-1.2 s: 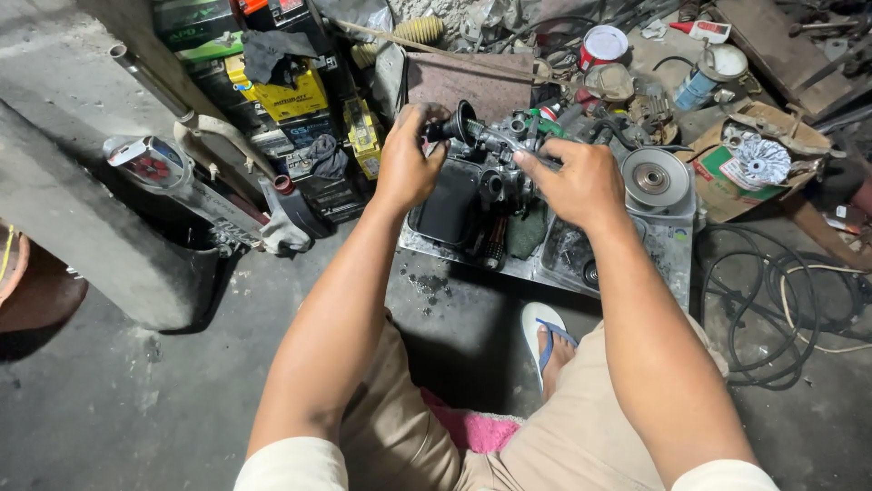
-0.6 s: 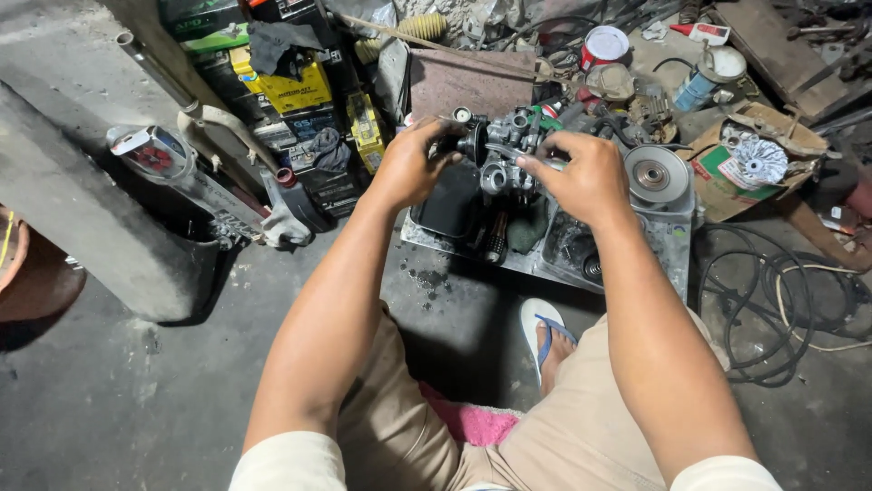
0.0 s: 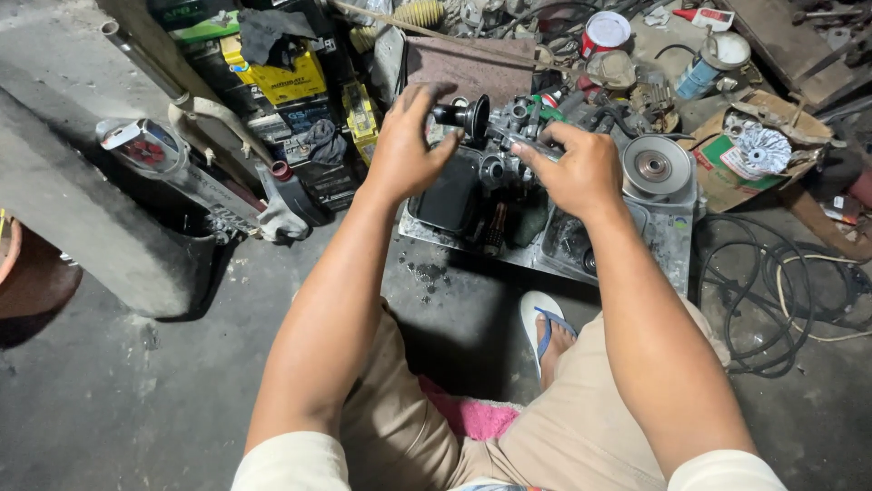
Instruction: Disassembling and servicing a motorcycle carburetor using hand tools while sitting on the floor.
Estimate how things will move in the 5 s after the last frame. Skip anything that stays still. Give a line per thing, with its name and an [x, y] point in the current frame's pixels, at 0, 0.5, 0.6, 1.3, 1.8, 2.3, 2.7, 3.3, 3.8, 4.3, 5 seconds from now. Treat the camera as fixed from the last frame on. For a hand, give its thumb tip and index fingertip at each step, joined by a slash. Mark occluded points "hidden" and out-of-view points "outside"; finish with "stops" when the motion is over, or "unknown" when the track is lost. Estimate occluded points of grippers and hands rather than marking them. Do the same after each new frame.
left hand: [454, 138]/[452, 89] [437, 102]/[418, 93] [439, 107]/[413, 88] [444, 117]/[426, 72] [443, 97]/[439, 114] [438, 97]/[436, 118] [434, 94]/[434, 112] [442, 101]/[439, 118] [444, 110]/[438, 120] [437, 108]/[432, 114] [425, 91]/[421, 116]
right hand: [518, 148]/[543, 149] [518, 140]/[538, 150] [519, 144]/[536, 148] [525, 144]/[531, 161] stops

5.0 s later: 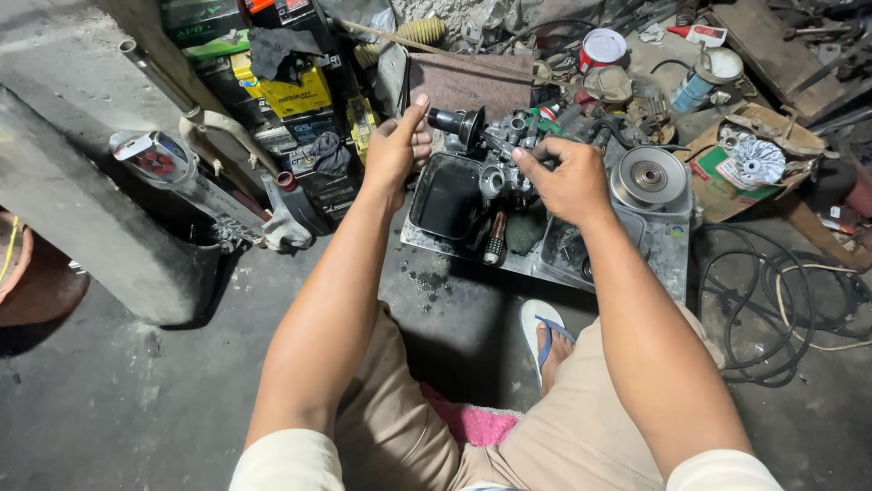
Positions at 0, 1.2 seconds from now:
left hand: [425, 102]/[422, 127] [428, 127]/[424, 92]

